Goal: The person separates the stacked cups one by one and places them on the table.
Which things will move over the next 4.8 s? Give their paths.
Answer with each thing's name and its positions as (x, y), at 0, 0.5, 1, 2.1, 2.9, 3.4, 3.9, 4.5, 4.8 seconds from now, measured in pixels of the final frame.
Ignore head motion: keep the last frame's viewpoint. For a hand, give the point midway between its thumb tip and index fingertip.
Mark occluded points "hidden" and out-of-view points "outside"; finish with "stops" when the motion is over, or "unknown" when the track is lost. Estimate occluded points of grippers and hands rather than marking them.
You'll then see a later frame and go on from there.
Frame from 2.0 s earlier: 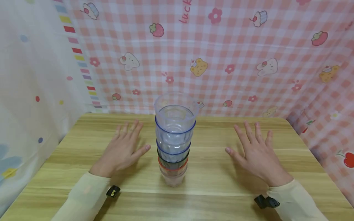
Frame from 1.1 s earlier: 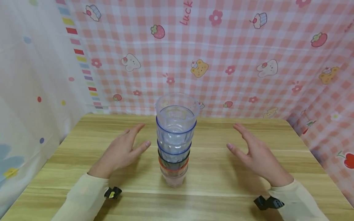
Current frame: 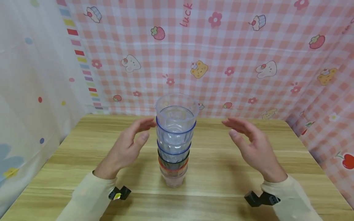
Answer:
clear plastic cup: (177, 116) (177, 116) (177, 116) (177, 116) (177, 116) (177, 117) (177, 117) (179, 110) (183, 105)
left hand: (152, 124) (157, 120) (160, 121) (169, 122) (172, 122) stops
right hand: (225, 123) (217, 121) (211, 119) (198, 117) (188, 112) (181, 113) (180, 112) (183, 106) (186, 101)

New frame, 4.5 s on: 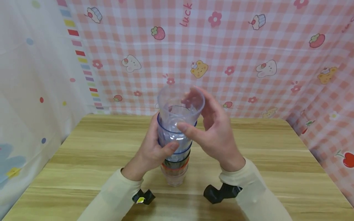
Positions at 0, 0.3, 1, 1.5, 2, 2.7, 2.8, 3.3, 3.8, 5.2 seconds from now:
clear plastic cup: (179, 110) (183, 104) (199, 95) (216, 97) (222, 103) (219, 111) (218, 112) (217, 115) (218, 119) (226, 129)
right hand: (183, 106) (186, 100) (200, 89) (217, 92) (224, 98) (219, 107) (218, 108) (218, 111) (217, 114) (225, 124)

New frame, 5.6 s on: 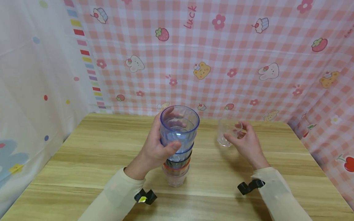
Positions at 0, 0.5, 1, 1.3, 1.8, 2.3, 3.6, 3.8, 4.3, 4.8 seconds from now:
clear plastic cup: (228, 131) (233, 134) (234, 133) (236, 131) (239, 130) (243, 128) stops
right hand: (229, 127) (231, 130) (233, 130) (235, 129) (239, 127) (243, 125) (248, 114) (244, 112) (235, 111) (228, 112)

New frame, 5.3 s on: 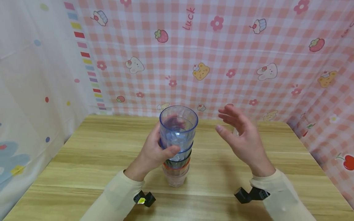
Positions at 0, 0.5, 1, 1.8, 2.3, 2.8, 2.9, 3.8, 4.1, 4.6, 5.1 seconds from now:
translucent blue plastic cup: (178, 126) (178, 126) (178, 126) (178, 126) (178, 127) (178, 127) (178, 127) (179, 123) (181, 121) (185, 115) (193, 110)
right hand: (217, 116) (210, 119) (203, 121) (191, 123) (185, 122) (183, 122) (183, 123) (185, 121) (186, 119) (190, 113) (198, 106)

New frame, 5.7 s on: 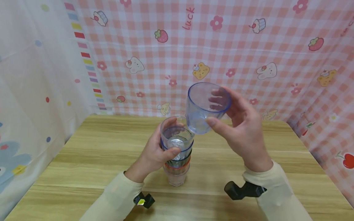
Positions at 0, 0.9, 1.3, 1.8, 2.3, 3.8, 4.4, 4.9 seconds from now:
translucent blue plastic cup: (206, 108) (217, 111) (218, 115) (218, 119) (217, 122) (219, 134) (220, 131) (220, 127)
right hand: (211, 104) (220, 107) (221, 110) (220, 114) (218, 117) (220, 128) (221, 126) (219, 125)

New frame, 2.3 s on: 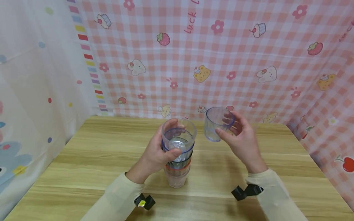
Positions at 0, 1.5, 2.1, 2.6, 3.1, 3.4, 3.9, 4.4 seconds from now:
translucent blue plastic cup: (218, 124) (220, 135) (221, 133) (221, 129) stops
right hand: (219, 119) (221, 130) (222, 128) (219, 127) (219, 125) (222, 126) (226, 127) (225, 124)

